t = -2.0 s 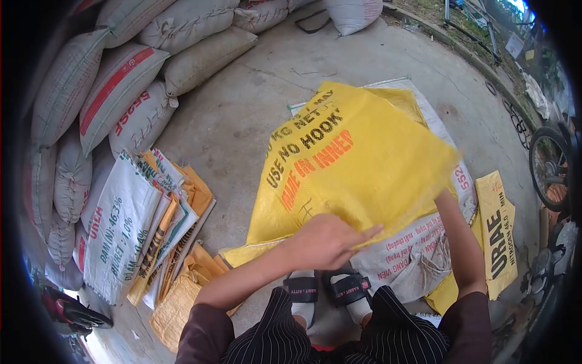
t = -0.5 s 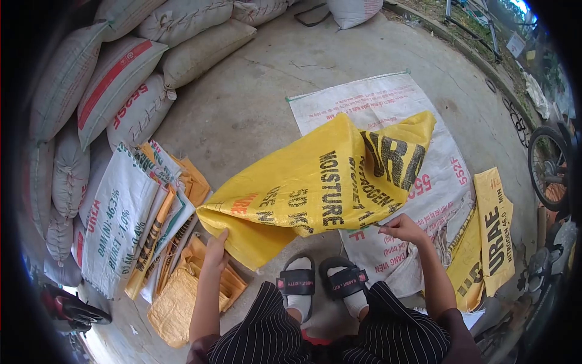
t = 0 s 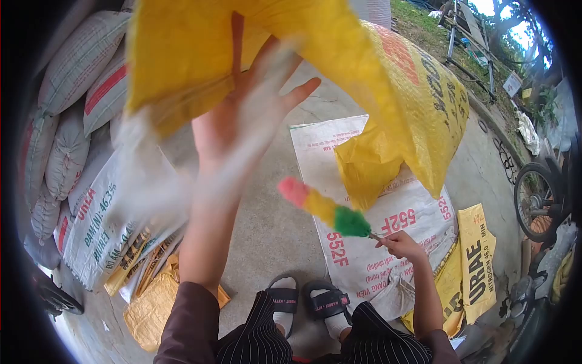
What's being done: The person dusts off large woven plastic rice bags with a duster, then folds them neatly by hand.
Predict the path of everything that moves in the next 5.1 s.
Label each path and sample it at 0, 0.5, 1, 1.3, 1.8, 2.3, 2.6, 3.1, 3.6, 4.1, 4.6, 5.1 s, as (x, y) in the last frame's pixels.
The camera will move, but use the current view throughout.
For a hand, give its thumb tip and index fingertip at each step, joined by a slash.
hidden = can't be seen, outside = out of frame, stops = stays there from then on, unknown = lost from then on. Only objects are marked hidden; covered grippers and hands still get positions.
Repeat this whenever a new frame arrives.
bright yellow woven URAE bag: (391, 91) (323, 162) (318, 194) (322, 206) (319, 210) (320, 206) (318, 204) (320, 212) (325, 217) stops
pink, yellow and green duster: (327, 211) (384, 226) (427, 236) (446, 240) (431, 215) (286, 260) (384, 212) (366, 176) (378, 181) (342, 165) (385, 155) (387, 194)
left hand: (197, 59)/(234, 21) (132, 221)/(142, 206) (178, 226)/(187, 222) (211, 245)/(215, 246) (224, 257)/(224, 263) (225, 264)/(229, 270) (214, 260)/(214, 264) (218, 260)/(217, 266) (207, 271)/(206, 276) (210, 264)/(209, 267) (204, 267)/(203, 274) (204, 250)/(206, 249)
right hand: (385, 236)/(382, 244) (418, 158)/(419, 153) (417, 240)/(417, 237) (442, 268)/(437, 270) (410, 271)/(403, 277) (339, 267)/(344, 266) (396, 257)/(398, 260) (376, 235)/(376, 239) (401, 223)/(401, 225) (367, 215)/(366, 218) (394, 194)/(394, 194) (404, 244)/(404, 246)

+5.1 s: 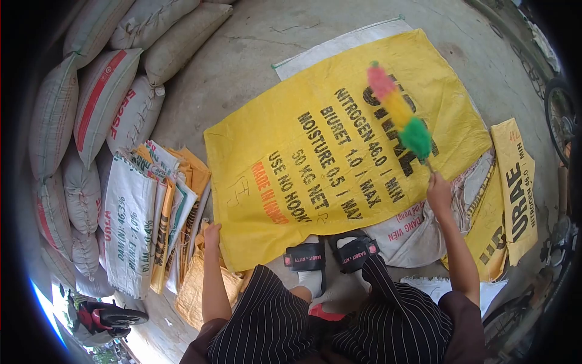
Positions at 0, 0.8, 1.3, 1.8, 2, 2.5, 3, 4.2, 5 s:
bright yellow woven URAE bag: (341, 150) (263, 167) (313, 145) (327, 153) (327, 151) (324, 152) (322, 151) (329, 155) (322, 154)
pink, yellow and green duster: (401, 114) (274, 172) (359, 227) (349, 245) (350, 245) (391, 202) (470, 128) (435, 136) (310, 167)
left hand: (219, 223)/(222, 222) (105, 164)/(113, 139) (380, 22)/(383, 20) (311, 161)/(292, 142) (267, 185)/(250, 187) (272, 182)/(269, 187) (269, 182)/(252, 182) (274, 207)/(262, 205) (246, 165)/(251, 161)
right hand: (433, 174)/(434, 176) (316, 228)/(317, 221) (363, 222)/(361, 229) (346, 252)/(347, 251) (349, 252)/(347, 255) (393, 208)/(391, 206) (446, 174)/(436, 178) (434, 197)/(437, 198) (346, 219)/(349, 223)

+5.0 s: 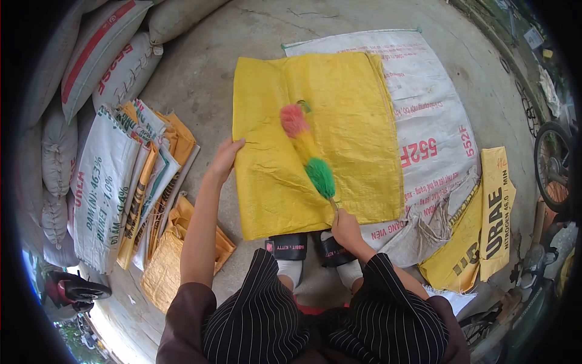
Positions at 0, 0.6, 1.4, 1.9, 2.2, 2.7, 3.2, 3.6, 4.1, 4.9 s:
bright yellow woven URAE bag: (326, 141) (350, 128) (359, 134) (291, 117) (113, 183) (158, 281) (169, 278) (171, 269) (168, 267) (170, 257)
pink, yellow and green duster: (308, 153) (419, 147) (409, 140) (414, 156) (396, 148) (266, 133) (259, 187) (260, 182) (389, 139) (468, 195)
left hand: (244, 139)/(249, 136) (392, 140)/(383, 109) (340, 133)/(331, 133) (280, 74)/(285, 68) (74, 255)/(74, 233) (181, 295)/(179, 294) (164, 306)/(172, 303) (178, 304)/(186, 302) (165, 303)/(161, 316) (251, 220)/(261, 199)
right hand: (337, 211)/(339, 215) (414, 195)/(396, 203) (403, 205)/(406, 204) (404, 213)/(407, 214) (393, 207)/(396, 208) (320, 204)/(325, 203) (321, 227)/(326, 223) (323, 225)/(327, 222) (408, 224)/(410, 223) (453, 239)/(457, 244)

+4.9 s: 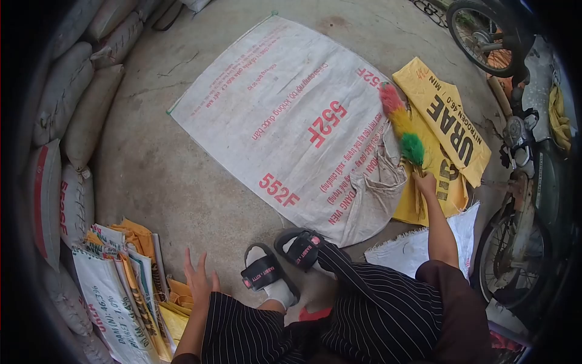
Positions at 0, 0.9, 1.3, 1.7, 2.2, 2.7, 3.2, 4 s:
pink, yellow and green duster: (403, 126) (117, 177) (293, 113) (320, 65) (394, 35) (232, 244) (381, 96) (278, 94)
pale yellow woven URAE bag: (436, 177) (219, 164) (218, 173) (220, 174) (237, 166) (247, 156) (249, 157) (244, 169)
left hand: (208, 273)/(203, 254) (217, 217)/(204, 203) (179, 248)/(185, 254) (171, 248)/(175, 246) (192, 269)/(195, 270) (188, 268)/(196, 265) (188, 275)/(193, 275) (183, 276)/(186, 275)
right hand: (414, 174)/(423, 175) (203, 210)/(204, 197) (322, 164)/(330, 157) (348, 116)/(355, 118) (406, 81)/(415, 88) (284, 227)/(290, 224) (408, 137)/(411, 140) (326, 123)/(332, 129)

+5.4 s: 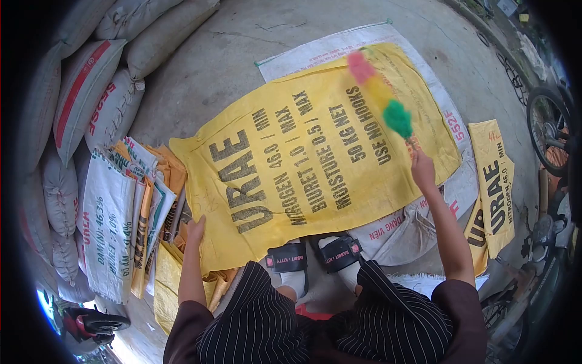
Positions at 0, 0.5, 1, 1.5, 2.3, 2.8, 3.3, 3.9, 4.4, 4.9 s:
pink, yellow and green duster: (381, 95) (404, 81) (300, 168) (282, 178) hidden hidden hidden (477, 108) (286, 202) (407, 122)
pale yellow woven URAE bag: (314, 159) (314, 151) (275, 157) (247, 151) (270, 73) (293, 135) (321, 139) (314, 149) (319, 147) (320, 153)
left hand: (202, 218)/(201, 220) (201, 211)/(201, 212) (128, 153)/(143, 141) (128, 93)/(144, 80) (188, 215)/(225, 199) (152, 199)/(149, 190) (208, 204)/(203, 202) (207, 211)/(212, 214) (210, 218)/(214, 223) (208, 222)/(212, 226)
right hand: (414, 152)/(417, 156) (422, 131)/(421, 140) (346, 214)/(351, 222) (340, 221)/(347, 242) (385, 120)/(386, 128) (448, 127)/(448, 127) (458, 155)/(458, 161) (468, 182)/(463, 191) (346, 209)/(354, 209) (418, 186)/(418, 192)

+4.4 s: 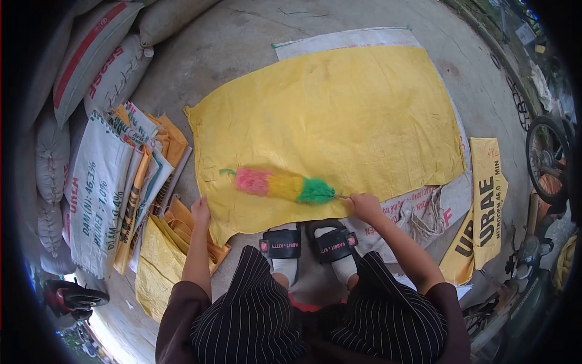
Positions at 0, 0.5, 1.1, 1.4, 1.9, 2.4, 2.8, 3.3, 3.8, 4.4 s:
pink, yellow and green duster: (287, 187) (416, 125) (456, 117) (242, 172) (458, 110) (272, 123) (495, 136) (337, 152) (367, 127) (400, 99)
pale yellow woven URAE bag: (326, 136) (325, 143) (324, 142) (332, 140) (321, 141) (331, 127) (327, 142) (314, 138) (317, 108) (320, 129)
left hand: (205, 195)/(209, 201) (203, 199)/(206, 204) (204, 200)/(207, 204) (205, 201)/(207, 207) (202, 208)/(201, 212) (199, 211)/(198, 211) (204, 201)/(207, 199) (161, 95)/(174, 84) (402, 103)/(401, 79) (330, 165)/(328, 148)
right hand: (347, 200)/(354, 202) (419, 187)/(418, 194) (451, 172)/(447, 179) (303, 179)/(308, 180) (453, 142)/(452, 148) (333, 145)/(335, 147) (475, 180)/(472, 183) (365, 210)/(363, 219) (359, 193)/(350, 197) (411, 165)/(417, 163)

